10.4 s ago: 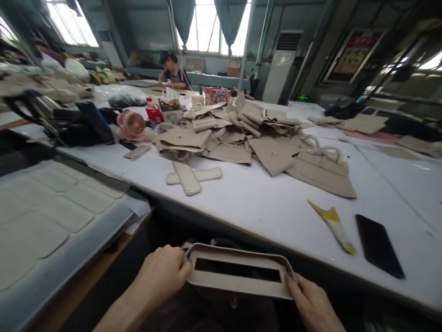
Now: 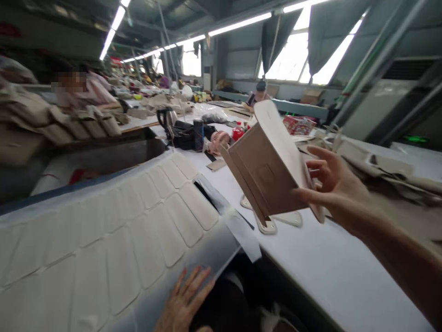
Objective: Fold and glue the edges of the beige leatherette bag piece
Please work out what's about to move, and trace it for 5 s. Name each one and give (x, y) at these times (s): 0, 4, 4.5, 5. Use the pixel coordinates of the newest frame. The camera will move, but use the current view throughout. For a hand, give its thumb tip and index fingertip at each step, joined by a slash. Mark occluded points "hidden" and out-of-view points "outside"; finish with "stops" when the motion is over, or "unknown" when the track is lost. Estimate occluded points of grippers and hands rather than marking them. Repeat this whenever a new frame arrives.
beige leatherette bag body: (266, 175) outside outside outside
cream rounded lining strip: (280, 140) hidden hidden outside
left hand: (211, 322)/(216, 283) (267, 310)/outside (270, 312)/outside outside/(290, 326)

